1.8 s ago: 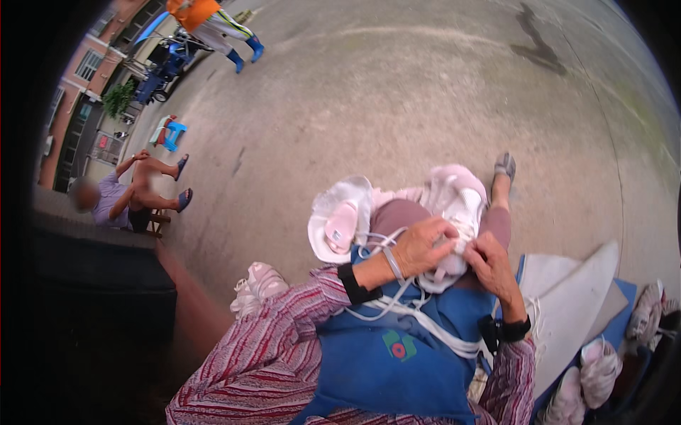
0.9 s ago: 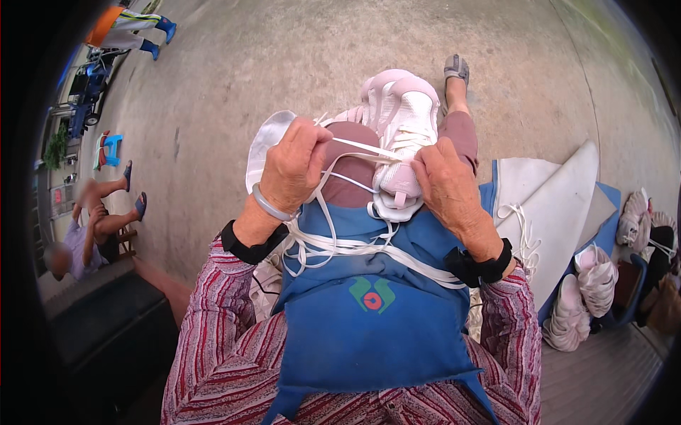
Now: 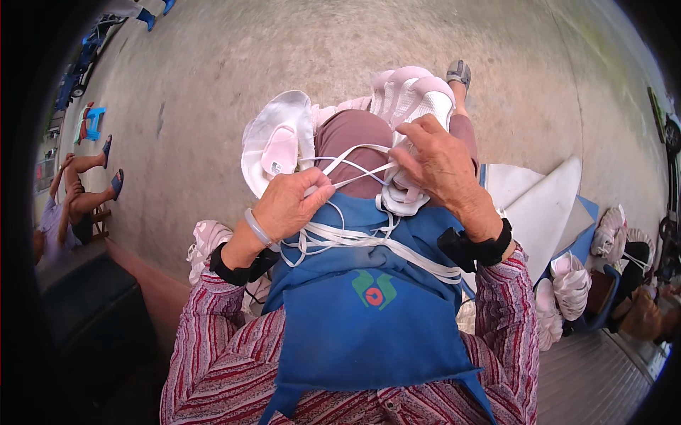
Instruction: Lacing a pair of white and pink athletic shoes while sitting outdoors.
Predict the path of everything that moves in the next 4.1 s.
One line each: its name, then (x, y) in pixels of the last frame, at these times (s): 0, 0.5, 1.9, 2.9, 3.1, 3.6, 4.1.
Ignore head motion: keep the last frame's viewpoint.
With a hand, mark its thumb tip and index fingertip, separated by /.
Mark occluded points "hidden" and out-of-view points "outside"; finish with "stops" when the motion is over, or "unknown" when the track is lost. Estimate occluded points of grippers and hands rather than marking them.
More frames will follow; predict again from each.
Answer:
white flat shoelace: (364, 165) (388, 144) (386, 140) (382, 149) (387, 150) (422, 140) (417, 140)
left hand: (328, 189)/(322, 192) (241, 145)/(244, 169) (338, 126)/(347, 123) (392, 194)/(393, 203) (401, 199)/(397, 206) (412, 154)/(408, 148) (396, 155)/(394, 149)
right hand: (400, 151)/(409, 141) (485, 85)/(468, 92) (432, 143)/(414, 142) (406, 203)/(398, 193) (417, 204)/(411, 195) (430, 191)/(412, 200) (423, 185)/(404, 195)

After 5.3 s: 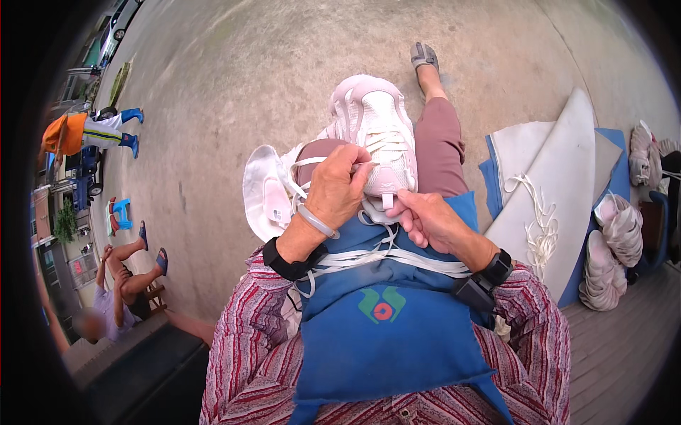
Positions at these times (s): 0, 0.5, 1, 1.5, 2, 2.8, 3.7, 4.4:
white flat shoelace: (378, 147) (383, 149) (382, 146) (376, 162) (372, 160) (390, 151) (394, 155) (382, 160)
left hand: (369, 165)/(366, 158) (375, 164)/(372, 159) (376, 162)/(374, 157) (327, 172)/(323, 170) (328, 188)/(325, 185) (361, 165)/(359, 158) (372, 152)/(367, 151) (354, 184)/(354, 180)
right hand: (403, 191)/(392, 211) (407, 167)/(409, 160) (409, 169)/(411, 169) (461, 147)/(459, 146) (503, 117)/(500, 128) (474, 142)/(473, 140) (451, 151)/(446, 144) (429, 155)/(427, 152)

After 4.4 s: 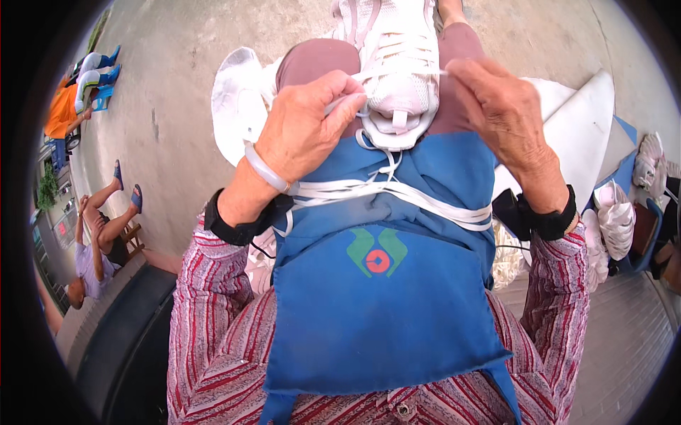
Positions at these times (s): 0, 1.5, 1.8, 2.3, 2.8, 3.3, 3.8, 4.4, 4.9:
white and pink sneaker: (400, 70) (402, 65) (404, 63) (400, 67) (408, 60) (406, 56) (402, 49) (403, 56) (390, 54)
white flat shoelace: (400, 70) (410, 64) (406, 66) (396, 66) (408, 53) (411, 51) (387, 54) (368, 66) (356, 66)
left hand: (358, 95)/(357, 91) (367, 69)/(365, 67) (360, 69)/(356, 63) (370, 91)/(362, 59) (369, 70)/(379, 51) (378, 71)/(389, 63) (403, 124)/(400, 117) (439, 224)/(441, 214) (425, 244)/(420, 236)
right hand: (461, 78)/(459, 73) (467, 97)/(460, 92) (453, 81)/(451, 77) (444, 76)/(448, 72) (442, 87)/(454, 69) (444, 88)/(448, 70) (445, 92)/(443, 76) (439, 78)/(437, 74) (409, 115)/(408, 111)

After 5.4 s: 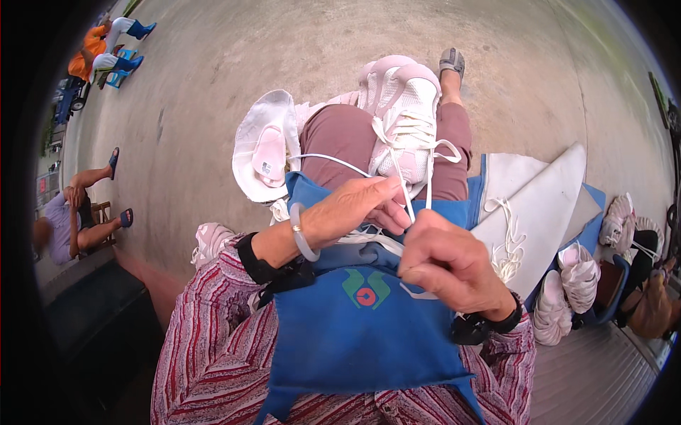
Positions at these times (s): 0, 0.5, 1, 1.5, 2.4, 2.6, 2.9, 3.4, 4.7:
left hand: (404, 190)/(410, 210) (405, 197)/(406, 220) (408, 212)/(403, 223) (395, 130)/(395, 122) (385, 125)/(382, 140) (386, 143)/(375, 143) (378, 149)/(372, 142) stops
right hand: (405, 272)/(406, 272) (429, 207)/(423, 220) (400, 177)/(391, 183) (419, 175)/(412, 181) (425, 185)/(425, 190) (428, 185)/(426, 190) (428, 188)/(426, 197) (426, 197)/(420, 196) (417, 194)/(418, 200)

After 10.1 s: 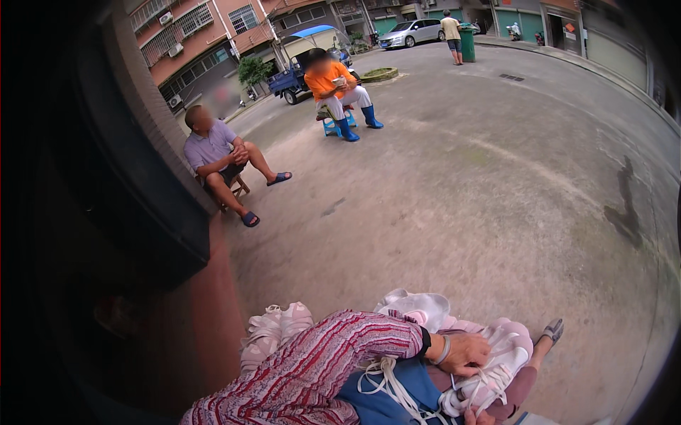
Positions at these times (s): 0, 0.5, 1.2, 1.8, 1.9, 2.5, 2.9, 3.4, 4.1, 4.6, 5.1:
right hand: (470, 410)/(466, 414) (470, 410)/(466, 416) (473, 412)/(467, 410) (465, 418)/(453, 417) (458, 419)/(447, 419) (419, 419)/(420, 423) (454, 424)/(453, 422) (466, 418)/(465, 416) (465, 407)/(464, 409) (480, 414)/(473, 414) (488, 418)/(480, 421)

